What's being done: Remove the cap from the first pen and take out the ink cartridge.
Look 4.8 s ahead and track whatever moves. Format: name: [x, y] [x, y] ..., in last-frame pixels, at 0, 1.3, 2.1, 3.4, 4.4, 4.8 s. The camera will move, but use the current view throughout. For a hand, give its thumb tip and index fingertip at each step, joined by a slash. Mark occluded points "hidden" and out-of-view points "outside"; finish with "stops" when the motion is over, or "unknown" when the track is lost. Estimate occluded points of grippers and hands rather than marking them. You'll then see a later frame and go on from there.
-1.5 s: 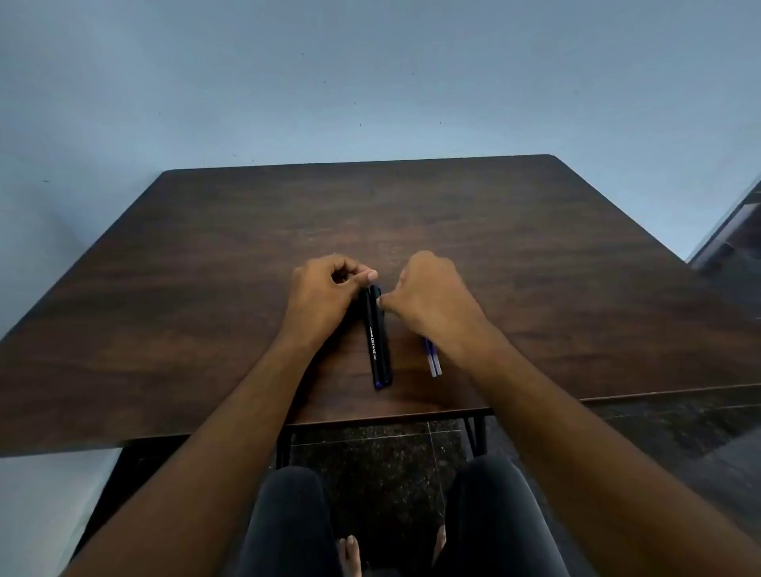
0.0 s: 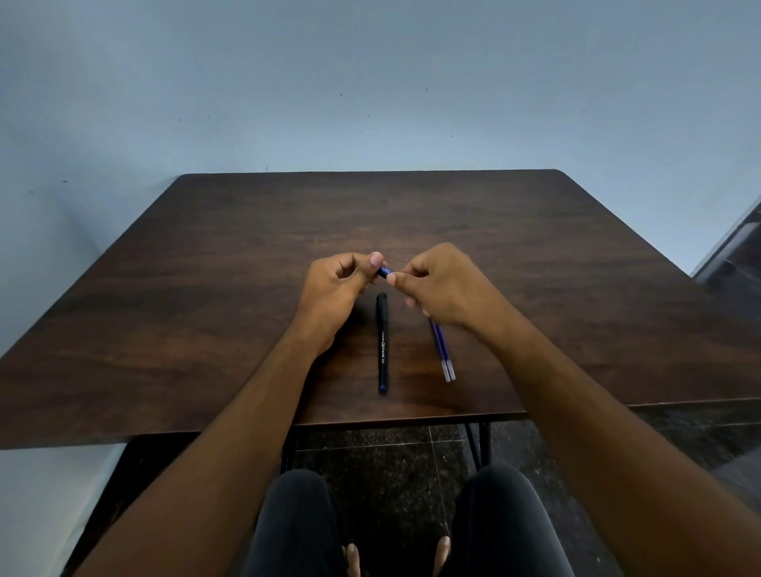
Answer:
black pen barrel: hidden [391, 282] [434, 327] [403, 316] [410, 316] [411, 316]
black pen cap with blue clip: [382, 270] [362, 263] [335, 308] hidden hidden hidden
black pen grip with blue tip: hidden [385, 279] [394, 283] [362, 274] [367, 267] [368, 265]
left hand: [376, 255]/[383, 273] [354, 236]/[351, 269] [342, 264]/[316, 293] [352, 281]/[367, 255] [359, 264]/[366, 258] [356, 266]/[371, 252]
right hand: [392, 275]/[401, 297] [379, 281]/[415, 315] [409, 300]/[399, 312] [384, 293]/[373, 309] [386, 288]/[370, 301] [389, 286]/[373, 299]

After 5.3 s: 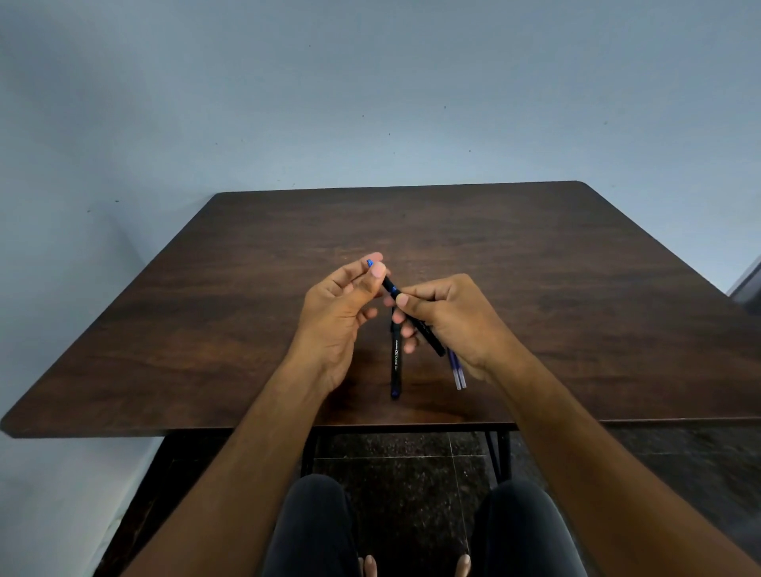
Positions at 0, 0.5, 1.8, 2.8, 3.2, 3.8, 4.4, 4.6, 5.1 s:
black pen barrel: [423, 328] [419, 326] [414, 337] [407, 346] [397, 341] [384, 350] [305, 357] [278, 366] [267, 369]
black pen grip with blue tip: [379, 272] [384, 272] [344, 330] [334, 356] [334, 356] [334, 356] [334, 356] hidden hidden
blue ink cartridge: hidden hidden [385, 284] [368, 289] [357, 283] [301, 275] [215, 357] [197, 359] [207, 320]
left hand: [383, 270]/[385, 264] [388, 271]/[381, 270] [361, 340]/[340, 334] [380, 308]/[383, 303] [368, 292]/[367, 296] [288, 252]/[290, 259] [230, 318]/[228, 324] [214, 322]/[212, 326] [222, 319]/[210, 317]
right hand: [400, 301]/[386, 307] [401, 299]/[392, 297] [396, 306]/[391, 291] [388, 318]/[381, 298] [380, 319]/[378, 302] [357, 324]/[357, 320] [279, 328]/[286, 329] [257, 335]/[265, 338] [246, 339]/[256, 341]

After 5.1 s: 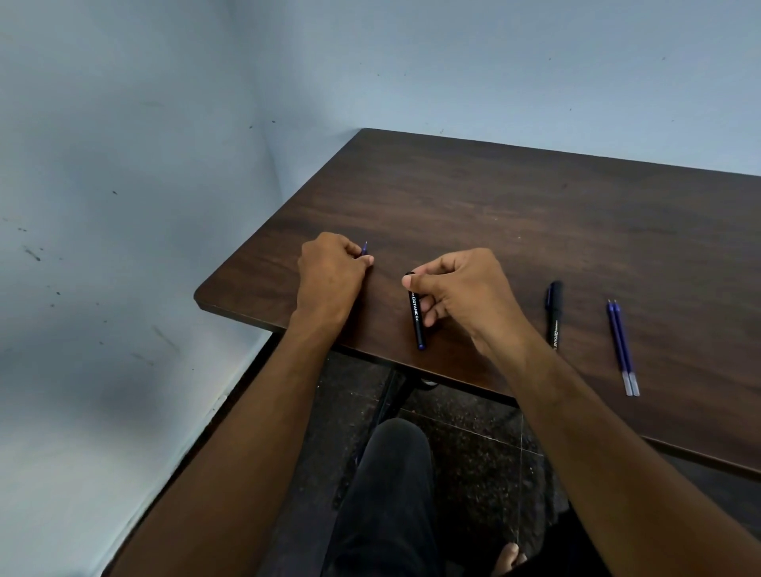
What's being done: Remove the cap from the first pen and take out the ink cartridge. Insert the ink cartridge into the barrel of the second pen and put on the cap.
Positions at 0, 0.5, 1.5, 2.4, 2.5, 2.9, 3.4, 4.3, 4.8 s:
black pen barrel: [416, 313] [428, 309] [578, 292] [581, 302] [580, 302] [573, 305] [570, 308] [560, 301] [546, 284]
blue ink cartridge: [364, 251] [367, 246] [354, 278] stops
blue ink cartridge: [625, 346] [625, 346] [625, 346] [638, 349] [646, 353] [655, 336] [704, 274] [635, 284] [620, 265]
left hand: [373, 254]/[360, 249] [373, 247]/[355, 238] [582, 299]/[587, 278] [583, 311]/[589, 283] [582, 311]/[588, 283] [578, 313]/[583, 287] [577, 316]/[583, 290] [565, 308]/[568, 282] [550, 291]/[558, 270]
right hand: [404, 278]/[412, 283] [420, 275]/[427, 279] [657, 291]/[666, 311] [607, 321]/[648, 328] [610, 321]/[651, 325] [619, 306]/[647, 329] [699, 258]/[699, 273] [630, 270]/[633, 279] [611, 261]/[610, 271]

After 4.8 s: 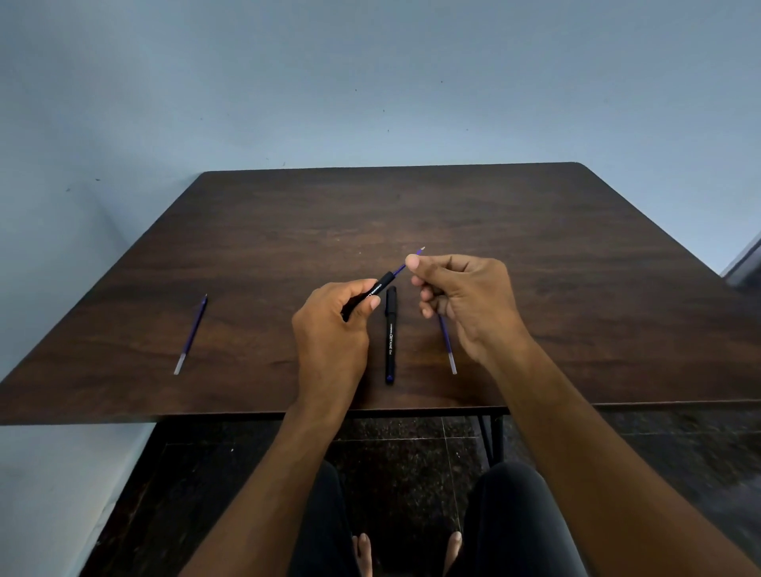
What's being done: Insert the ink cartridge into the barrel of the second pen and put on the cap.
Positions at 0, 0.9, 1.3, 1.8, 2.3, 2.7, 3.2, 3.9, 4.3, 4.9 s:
black pen barrel: [367, 295] [296, 304] stops
black pen grip with blue tip: hidden [327, 322] [353, 300] [374, 251] [373, 254] [361, 261] [340, 275] stops
blue ink cartridge: [402, 268] [331, 275] [333, 279] [335, 283] [335, 283] [331, 283] hidden hidden hidden hidden
left hand: [373, 300]/[374, 280] [299, 308]/[300, 292] [302, 311]/[301, 295] stops
right hand: [408, 263]/[412, 271] [312, 324]/[343, 319] [349, 294]/[358, 314] [368, 255]/[366, 256] [367, 260]/[363, 262] [353, 268]/[352, 269] [332, 284]/[334, 285] [311, 261]/[332, 294] [316, 281]/[327, 293] [314, 278]/[326, 295]

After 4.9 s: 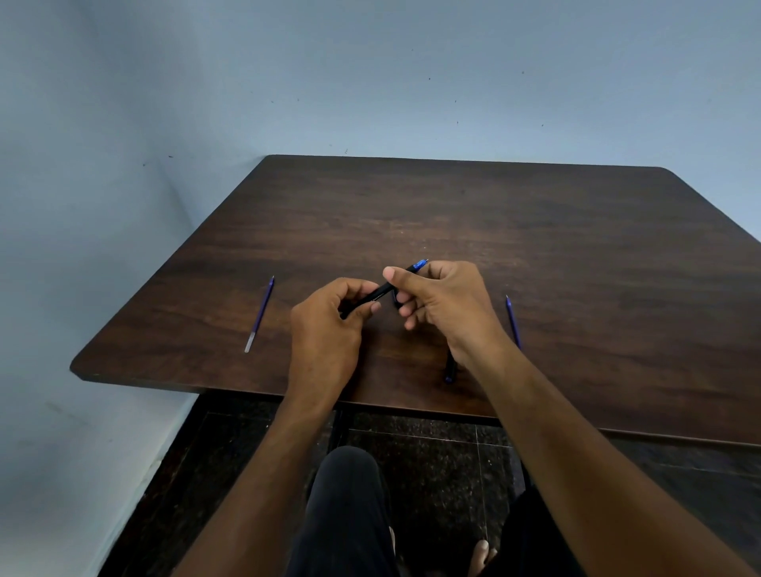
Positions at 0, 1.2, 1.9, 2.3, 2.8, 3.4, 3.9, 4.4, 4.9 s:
black pen cap with blue clip: [396, 299] [396, 299] [396, 299] [396, 299] [396, 299] [399, 291] [394, 286] [432, 250] [419, 249]
black pen grip with blue tip: [411, 270] [412, 269] [410, 271] [409, 268] [402, 259] [384, 254] [386, 255] [397, 261] hidden
left hand: [374, 305]/[376, 283] [375, 305]/[374, 284] [375, 306]/[373, 286] [373, 304]/[371, 284] [379, 305]/[374, 283] [363, 295]/[360, 277] [363, 298]/[360, 278] stops
right hand: [388, 271]/[397, 289] [387, 276]/[396, 290] [390, 276]/[399, 279] [389, 277]/[396, 283] [392, 267]/[392, 269] [391, 285]/[403, 291] [393, 290]/[402, 290] [430, 250]/[424, 257] [413, 252]/[412, 257]

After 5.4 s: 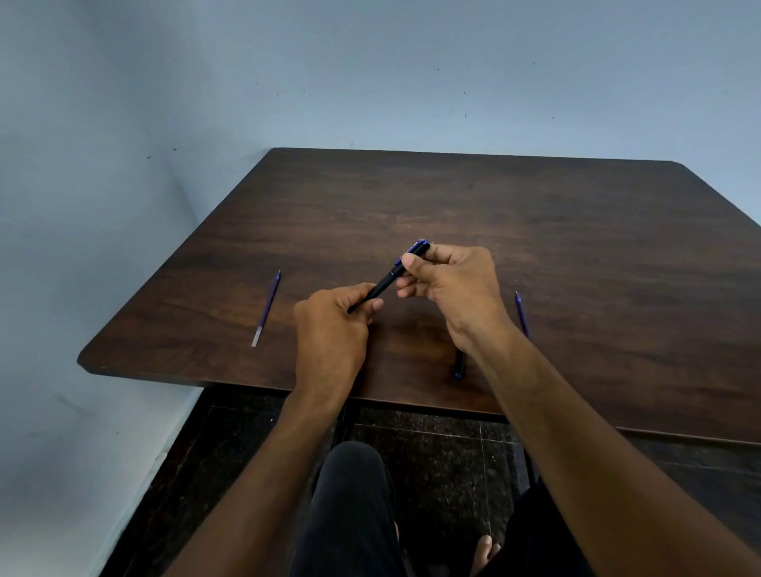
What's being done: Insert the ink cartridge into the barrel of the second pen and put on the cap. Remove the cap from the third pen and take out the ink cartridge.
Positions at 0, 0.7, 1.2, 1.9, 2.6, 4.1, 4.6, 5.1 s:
black pen barrel: [373, 293] [430, 283] [597, 307] [668, 363] [663, 364] [645, 363] stops
black pen cap with blue clip: [413, 253] [454, 236] [587, 244] [630, 305] [635, 304] [620, 307] stops
black capped pen: [459, 363] [459, 363] [459, 363] [459, 363] [459, 363] [474, 321] [450, 284] [453, 283]
left hand: [375, 299]/[373, 278] [428, 291]/[422, 275] [586, 305]/[570, 283] [655, 344]/[635, 330] [641, 338]/[630, 324] [435, 269]/[443, 287] stops
right hand: [408, 262]/[404, 262] [428, 259]/[426, 268] [566, 265]/[562, 274] [624, 313]/[631, 323] [614, 308]/[634, 318] [440, 296]/[454, 303] [437, 280]/[427, 304] [440, 277]/[428, 296]

